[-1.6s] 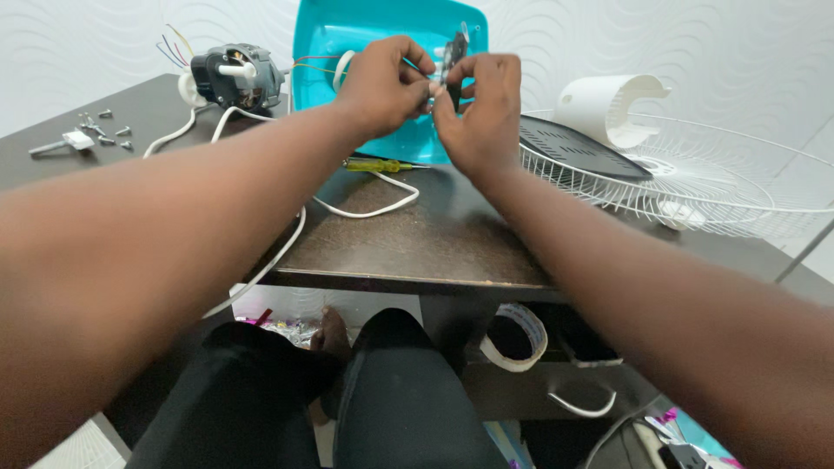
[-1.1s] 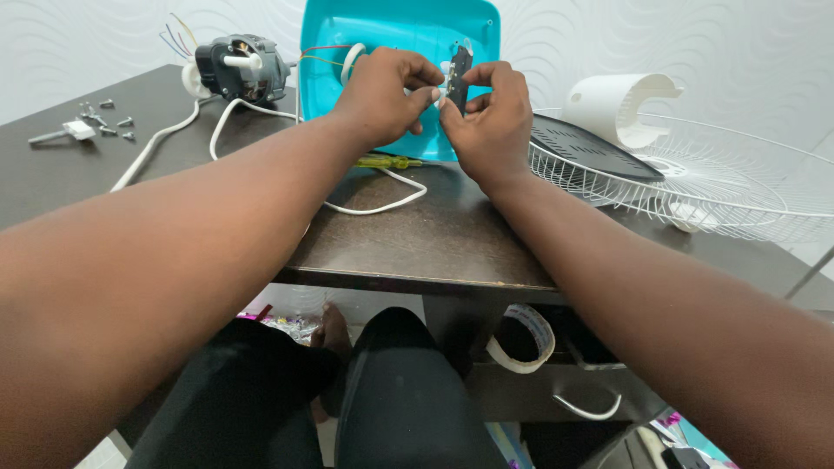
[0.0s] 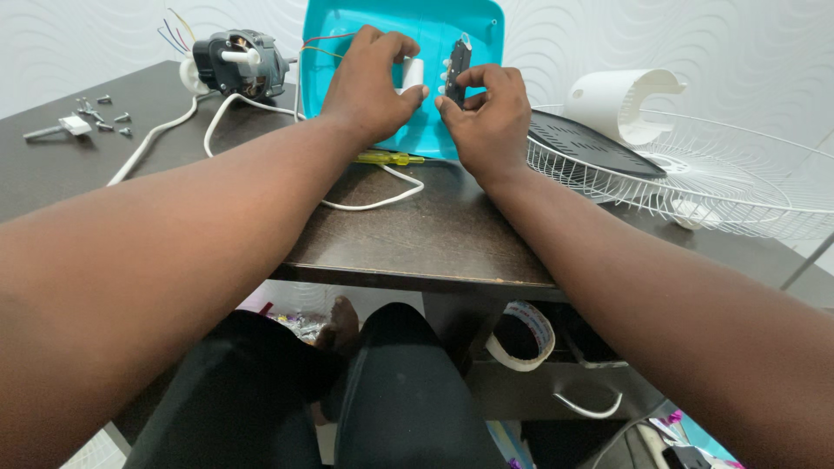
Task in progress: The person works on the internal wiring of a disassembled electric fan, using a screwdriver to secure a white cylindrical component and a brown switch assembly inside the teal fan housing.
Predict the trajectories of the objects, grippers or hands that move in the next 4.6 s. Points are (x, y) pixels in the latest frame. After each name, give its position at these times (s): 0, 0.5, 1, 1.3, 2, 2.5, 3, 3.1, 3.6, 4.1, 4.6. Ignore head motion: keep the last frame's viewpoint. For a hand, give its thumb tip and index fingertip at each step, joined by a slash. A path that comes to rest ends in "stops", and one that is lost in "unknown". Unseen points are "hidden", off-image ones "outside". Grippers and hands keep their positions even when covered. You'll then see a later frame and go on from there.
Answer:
dark brown switch assembly: (457, 70) (452, 72) (451, 74) (448, 80) (447, 79) (447, 78) (448, 75) (448, 73) (438, 83) stops
left hand: (420, 93)/(411, 49) (420, 93)/(410, 51) (420, 97)/(425, 49) (421, 106)/(446, 58) (414, 109)/(444, 59) (415, 109)/(443, 61) (421, 93)/(432, 55) (420, 85)/(430, 55) (421, 36)/(419, 23) (315, 63)/(310, 58) (284, 81)/(280, 89)
right hand: (439, 102)/(462, 83) (439, 105)/(456, 83) (440, 108)/(459, 74) (453, 105)/(456, 69) (445, 121)/(456, 76) (440, 117)/(458, 70) (442, 107)/(460, 67) (441, 106)/(457, 76) (393, 127)/(405, 130) (398, 143)/(407, 148) (378, 141)/(389, 141)

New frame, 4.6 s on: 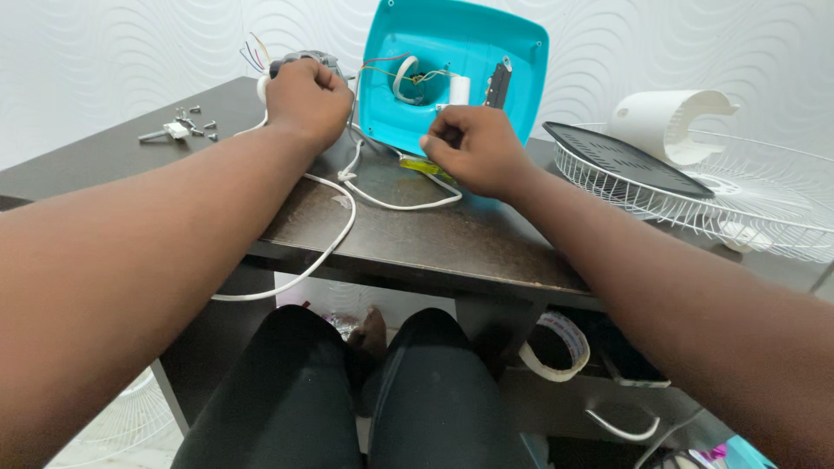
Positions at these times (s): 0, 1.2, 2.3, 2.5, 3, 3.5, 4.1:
small metal screw: hidden hidden hidden hidden (181, 106) (179, 107) (335, 73)
left hand: (340, 88)/(335, 95) (330, 80)/(326, 85) (165, 71)/(161, 80) (160, 87)/(160, 90) (174, 105)/(173, 111) (177, 108)/(167, 106) (325, 67)/(325, 74)
right hand: (426, 145)/(436, 146) (339, 129)/(345, 121) (338, 127)/(346, 123) (335, 128)/(344, 125) (333, 129)/(341, 123) (332, 123)/(340, 124) (353, 96)/(360, 90)

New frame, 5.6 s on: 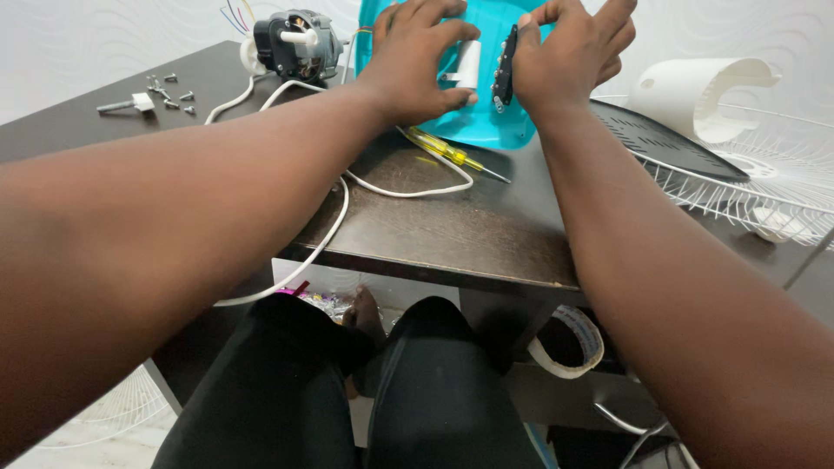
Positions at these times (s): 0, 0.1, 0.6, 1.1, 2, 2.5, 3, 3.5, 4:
right hand: (525, 25)/(540, 31) (526, 24)/(540, 32) (526, 20)/(540, 28) (526, 23)/(541, 27) (523, 24)/(537, 22) (522, 24)/(536, 22) (524, 26)/(540, 12) (522, 25)/(538, 21) (522, 27)/(534, 14)

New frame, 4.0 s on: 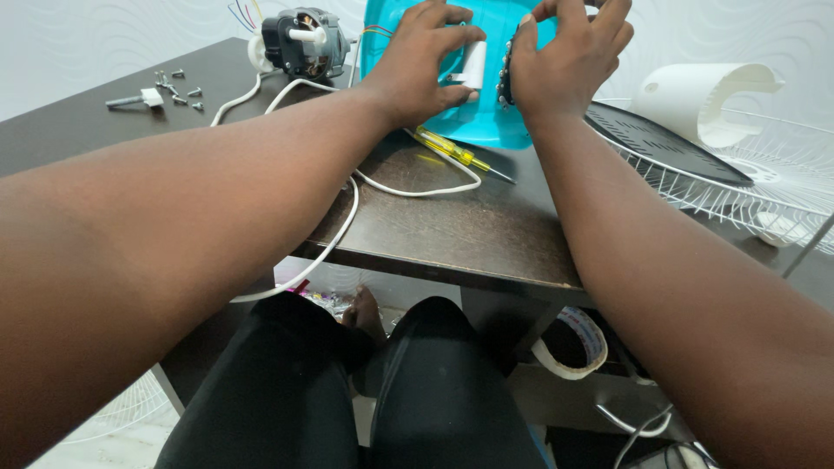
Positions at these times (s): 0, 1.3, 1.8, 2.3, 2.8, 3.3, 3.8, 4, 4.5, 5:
yellow screwdriver: (460, 155) (499, 111) (518, 15) (588, 12) (576, 17) (550, 12) (581, 16) (572, 5) stops
right hand: (529, 31)/(542, 20) (479, 58)/(473, 71) outside/(531, 5) outside/(584, 15) (558, 19)/(584, 11) outside/(567, 23) outside/(586, 20) (562, 16)/(574, 14) (556, 17)/(573, 9) (561, 25)/(574, 8)

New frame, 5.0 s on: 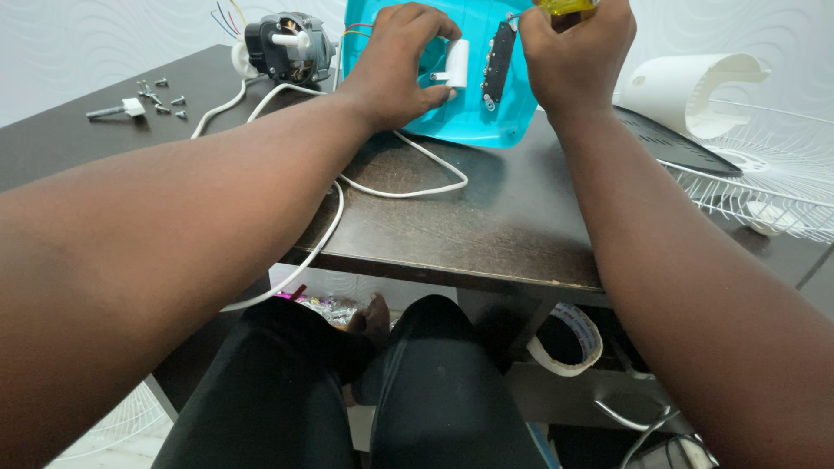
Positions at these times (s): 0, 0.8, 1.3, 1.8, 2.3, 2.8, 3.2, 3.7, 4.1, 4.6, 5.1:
right hand: (545, 20)/(558, 2) (544, 11)/(560, 11) (545, 11)/(552, 18) (536, 3)/(546, 17) (541, 10)/(557, 14) (540, 6)/(574, 1) outside/(546, 14) outside/(569, 12) (543, 6)/(558, 13) outside/(552, 7) (549, 15)/(557, 9)

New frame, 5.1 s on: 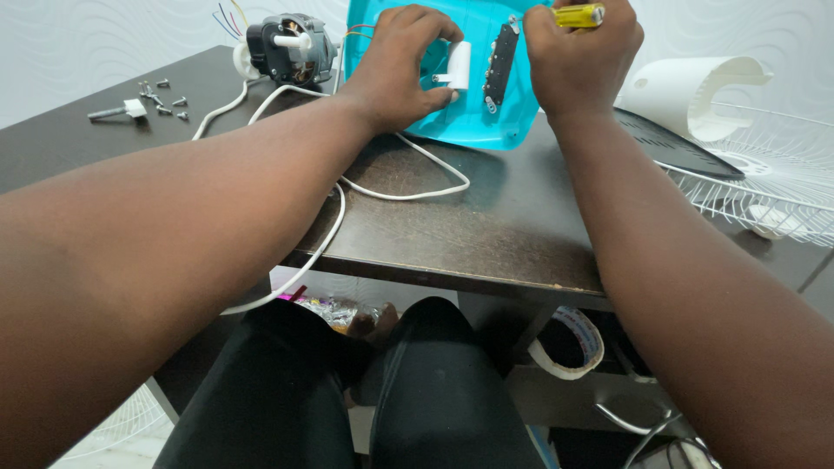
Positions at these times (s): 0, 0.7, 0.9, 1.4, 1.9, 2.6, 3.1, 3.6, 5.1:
yellow screwdriver: (567, 17) (566, 13) (564, 7) (565, 6) (558, 5) (558, 4) (561, 2) (544, 4) (480, 55)
right hand: (552, 18)/(560, 12) (547, 13)/(567, 18) (547, 12)/(559, 13) outside/(551, 15) outside/(553, 9) (533, 1)/(540, 11) outside/(543, 10) (513, 1)/(526, 5) (445, 44)/(458, 55)

